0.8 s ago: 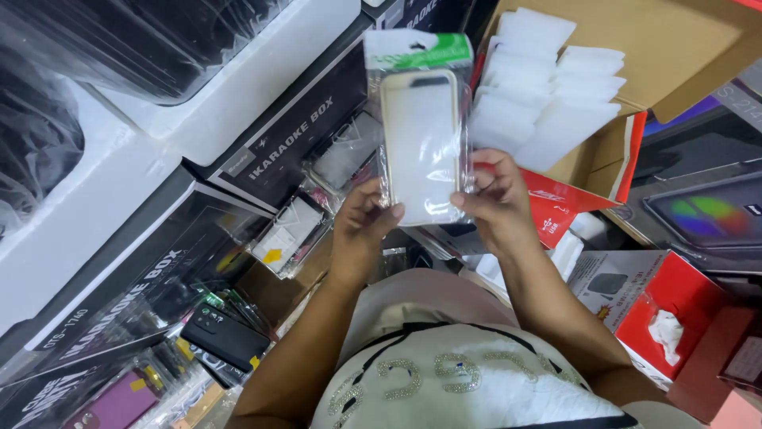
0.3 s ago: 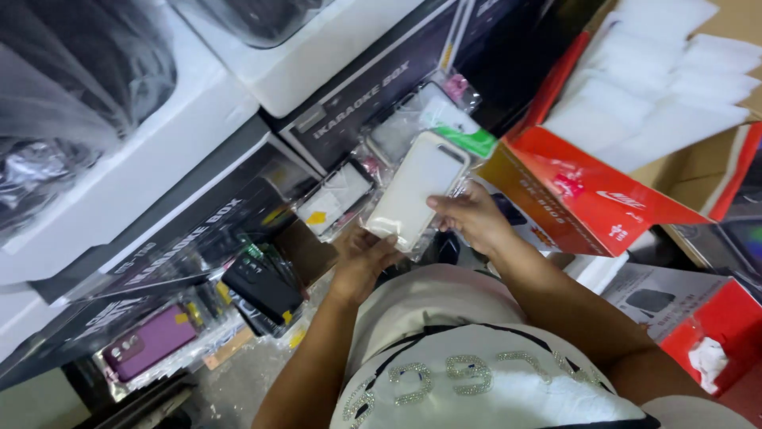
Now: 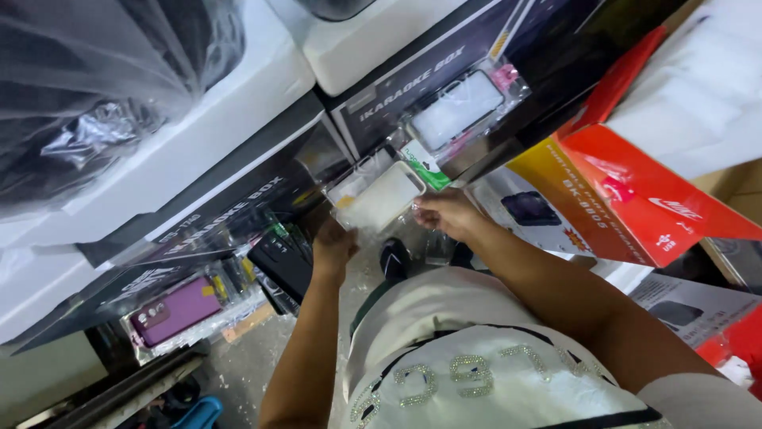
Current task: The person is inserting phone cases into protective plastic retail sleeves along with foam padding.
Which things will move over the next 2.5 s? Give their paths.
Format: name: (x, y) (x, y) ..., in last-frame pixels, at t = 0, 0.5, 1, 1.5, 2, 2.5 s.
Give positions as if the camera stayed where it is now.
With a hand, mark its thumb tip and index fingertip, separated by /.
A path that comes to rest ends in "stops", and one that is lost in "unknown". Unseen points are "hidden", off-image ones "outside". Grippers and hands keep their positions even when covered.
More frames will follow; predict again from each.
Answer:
cream phone case in clear sleeve with green header: (385, 194) (375, 173) (355, 188) stops
white foam padding sheet: (747, 147) (747, 147) (747, 147) (731, 142) outside (431, 196)
left hand: (359, 234)/(350, 224) (353, 207)/(330, 187) (406, 204)/(391, 173) (623, 220)/(649, 195) (640, 223)/(656, 197) (414, 214)/(415, 198)
right hand: (420, 198)/(418, 201) (410, 179)/(412, 165) (463, 184)/(459, 163) (749, 179)/outside outside (460, 209)/(453, 189)

